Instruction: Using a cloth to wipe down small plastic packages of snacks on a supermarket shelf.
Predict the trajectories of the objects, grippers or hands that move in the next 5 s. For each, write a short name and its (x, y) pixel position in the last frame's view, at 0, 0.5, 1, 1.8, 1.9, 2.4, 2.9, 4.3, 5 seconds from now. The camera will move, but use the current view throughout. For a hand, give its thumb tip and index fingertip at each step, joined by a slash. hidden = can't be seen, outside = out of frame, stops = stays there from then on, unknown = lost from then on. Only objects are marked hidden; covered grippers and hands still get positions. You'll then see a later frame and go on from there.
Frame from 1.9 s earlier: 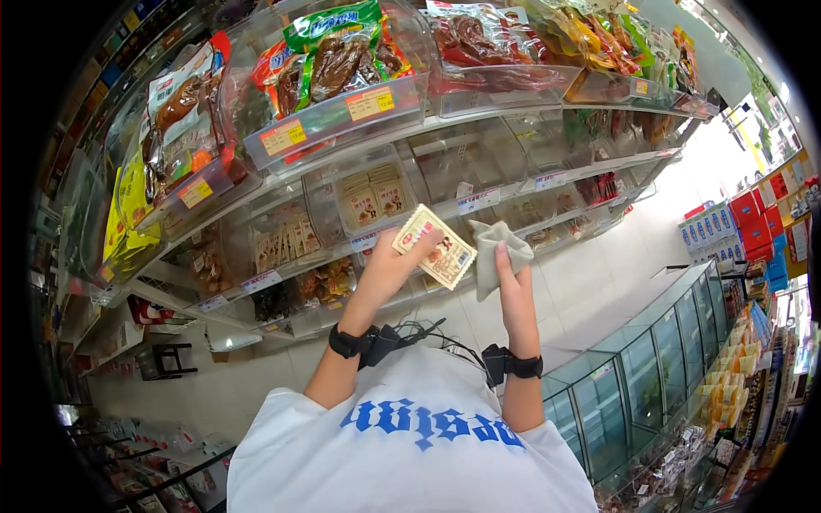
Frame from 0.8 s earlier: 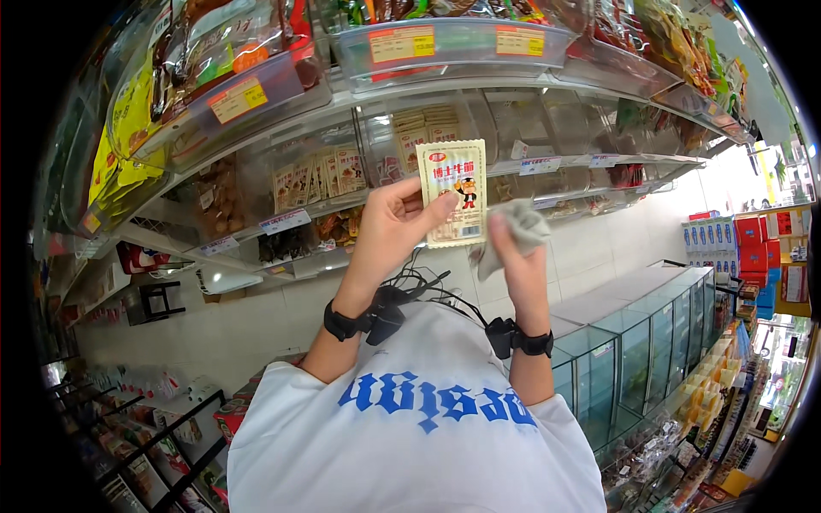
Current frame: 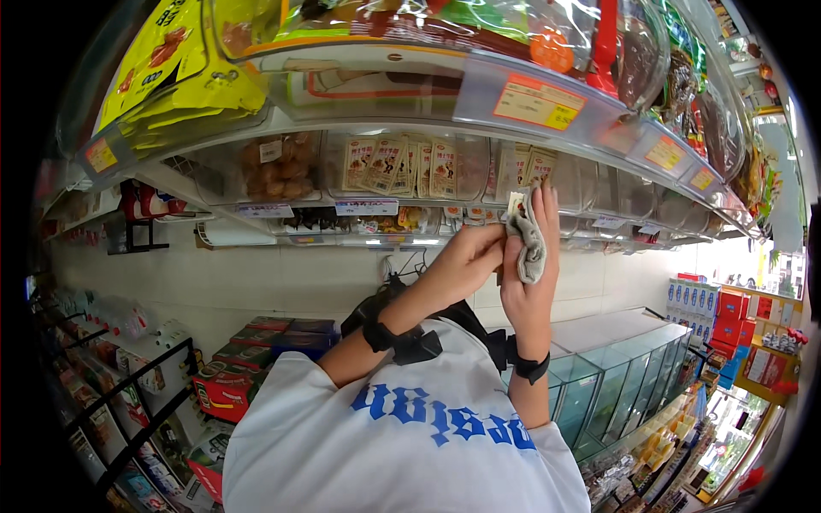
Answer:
grey cloth: (527, 244) (524, 224) (474, 257) (521, 217) (518, 218) (541, 208) (421, 208) hidden (577, 191)
cream snack packets: (513, 212) (485, 194) (462, 204) (455, 168) (488, 194) (475, 183) (413, 159) hidden hidden
left hand: (508, 238)/(516, 235) (463, 188)/(475, 189) (473, 192)/(482, 191) (461, 198)/(464, 170) (469, 211)/(480, 171) (450, 186)/(449, 172) (402, 171)/(400, 163) (553, 155)/(526, 157) (547, 174)/(540, 157)
right hand: (521, 233)/(547, 194) (525, 215)/(524, 195) (471, 256)/(468, 238) (506, 201)/(504, 193) (514, 199)/(511, 188) (515, 189)/(516, 185) (412, 211)/(416, 185) (501, 166)/(502, 151) (565, 182)/(564, 171)

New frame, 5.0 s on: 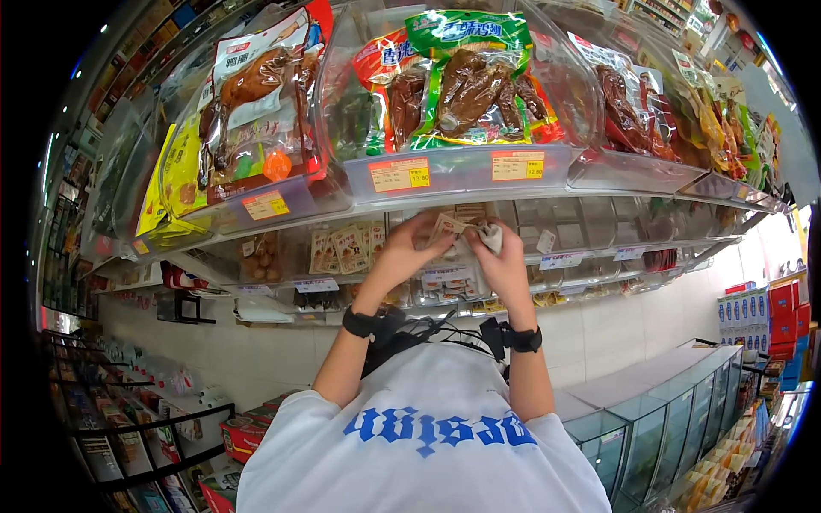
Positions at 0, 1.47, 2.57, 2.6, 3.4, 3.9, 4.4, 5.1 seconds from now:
grey cloth: (490, 237) (393, 278) (489, 307) (499, 309) (469, 332) (478, 341) (546, 308) (422, 297)
cream snack packets: (452, 230) (370, 280) (446, 294) (455, 290) (465, 298) (467, 302) (443, 285) (403, 294)
left hand: (445, 231)/(444, 217) (362, 296)/(360, 299) (422, 281)/(434, 261) (424, 279)/(433, 257) (440, 268)/(486, 263) (456, 279)/(478, 271) (435, 285)/(448, 285) (392, 300)/(394, 291)
right hand: (471, 232)/(473, 222) (385, 267)/(384, 262) (471, 303)/(473, 288) (479, 306)/(483, 285) (456, 339)/(458, 301) (480, 324)/(473, 310) (557, 300)/(538, 289) (407, 281)/(414, 275)

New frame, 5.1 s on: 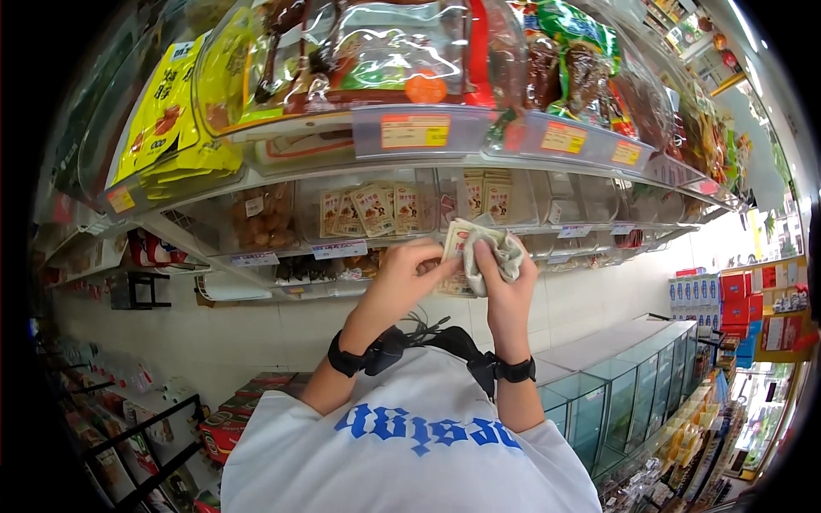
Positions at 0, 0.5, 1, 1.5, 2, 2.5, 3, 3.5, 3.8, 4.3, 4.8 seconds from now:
grey cloth: (495, 256) (431, 246) (436, 269) (469, 234) (454, 241) (441, 226) (377, 224) (444, 233) (522, 218) hidden hidden
cream snack packets: (464, 255) (415, 235) (391, 239) (433, 257) (439, 214) (411, 203) (366, 204) hidden hidden hidden hidden
left hand: (455, 262)/(450, 253) (409, 231)/(428, 253) (383, 222)/(396, 227) (439, 251)/(438, 248) (422, 238)/(422, 215) (397, 228)/(396, 200) (363, 217)/(365, 204) (372, 221)/(366, 204) (399, 189)/(397, 175) (477, 192)/(482, 174) (476, 189)/(485, 168)
right hand: (482, 240)/(483, 235) (420, 248)/(420, 215) (420, 251)/(424, 256) (449, 219)/(448, 221) (458, 207)/(449, 209) (421, 206)/(420, 212) (380, 227)/(382, 214) (443, 222)/(428, 216) (519, 196)/(505, 201) (479, 197)/(485, 177) (483, 195)/(484, 176)

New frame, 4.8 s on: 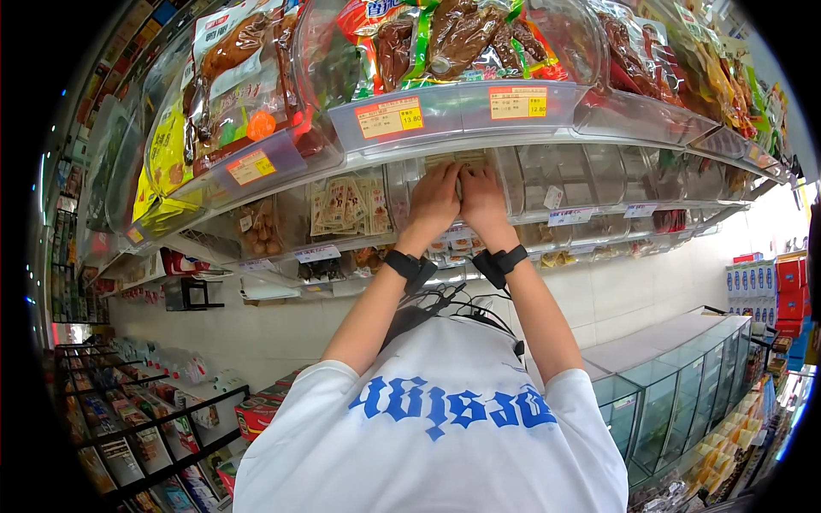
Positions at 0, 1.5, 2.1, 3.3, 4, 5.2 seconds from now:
grey cloth: hidden (447, 246) (410, 244) (545, 279) (529, 252) (410, 284)
cream snack packets: hidden (411, 264) (398, 249) (501, 261) (514, 249) (388, 229)
left hand: (450, 183)/(456, 159) (407, 284)/(406, 268) (386, 272)/(378, 264) (490, 245)/(490, 244) (501, 248)/(528, 237) (357, 236)/(367, 226)
right hand: (463, 187)/(462, 168) (423, 226)/(425, 222) (407, 217)/(404, 221) (535, 266)/(534, 252) (512, 262)/(540, 218) (400, 250)/(396, 259)

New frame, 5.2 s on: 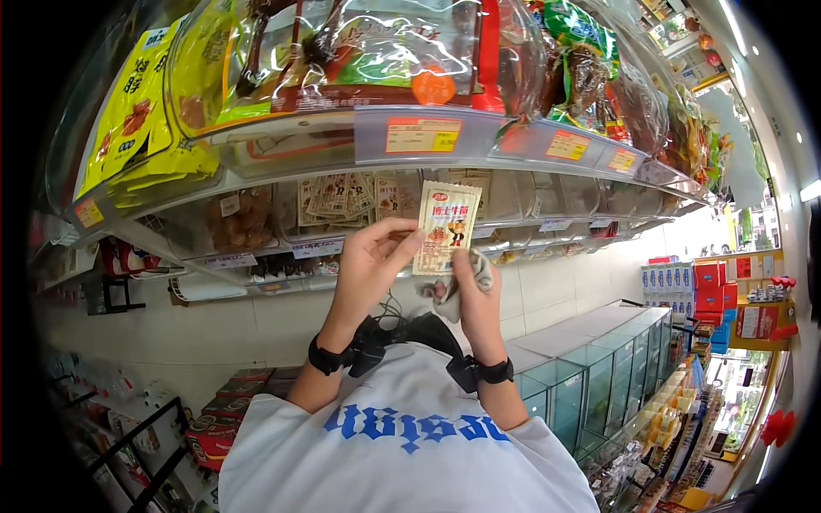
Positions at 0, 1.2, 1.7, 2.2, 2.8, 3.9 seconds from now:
grey cloth: (462, 283) (442, 235) (455, 238) (359, 198) (472, 199) (467, 193)
cream snack packets: (446, 228) (433, 246) (382, 209) (334, 196) hidden hidden
left hand: (420, 233)/(423, 222) (440, 247)/(443, 237) (370, 215)/(374, 207) (335, 203)/(316, 176) (366, 203)/(358, 197) (472, 167)/(465, 163)
right hand: (454, 250)/(441, 258) (447, 231)/(448, 197) (445, 228)/(442, 211) (355, 204)/(357, 185) (463, 197)/(471, 176) (470, 200)/(473, 178)

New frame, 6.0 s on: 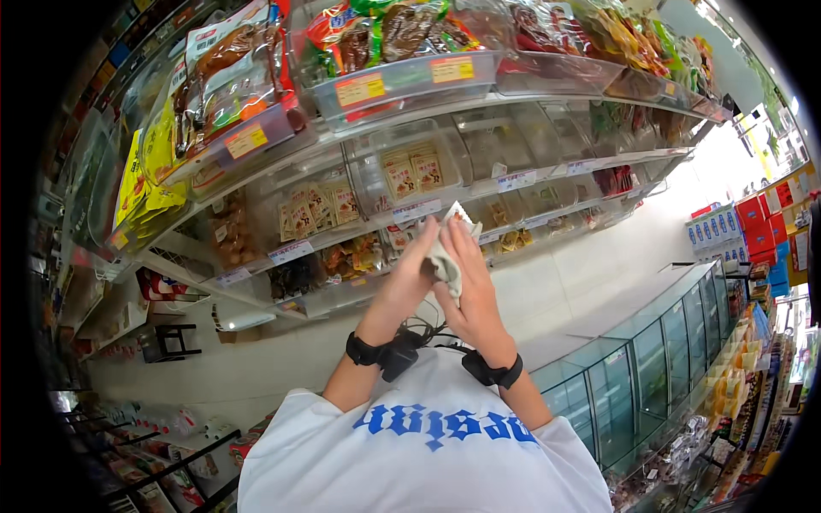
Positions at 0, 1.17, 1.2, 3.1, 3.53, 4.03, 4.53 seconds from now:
grey cloth: (445, 263) (557, 290) (564, 290) (378, 231) (354, 246) (367, 245) (366, 239)
cream snack packets: (458, 227) (528, 293) (534, 285) (361, 256) (334, 224) (334, 210) (351, 225)
left hand: (421, 219)/(458, 224) (518, 279)/(505, 254) (519, 274)/(504, 251) (355, 229)/(360, 226) (324, 211)/(328, 203) (324, 205)/(334, 198) (338, 217)/(349, 221)
right hand: (437, 278)/(444, 232) (545, 294)/(546, 282) (549, 292)/(552, 279) (377, 215)/(378, 223) (346, 223)/(349, 222) (360, 231)/(364, 225) (356, 222)/(360, 220)

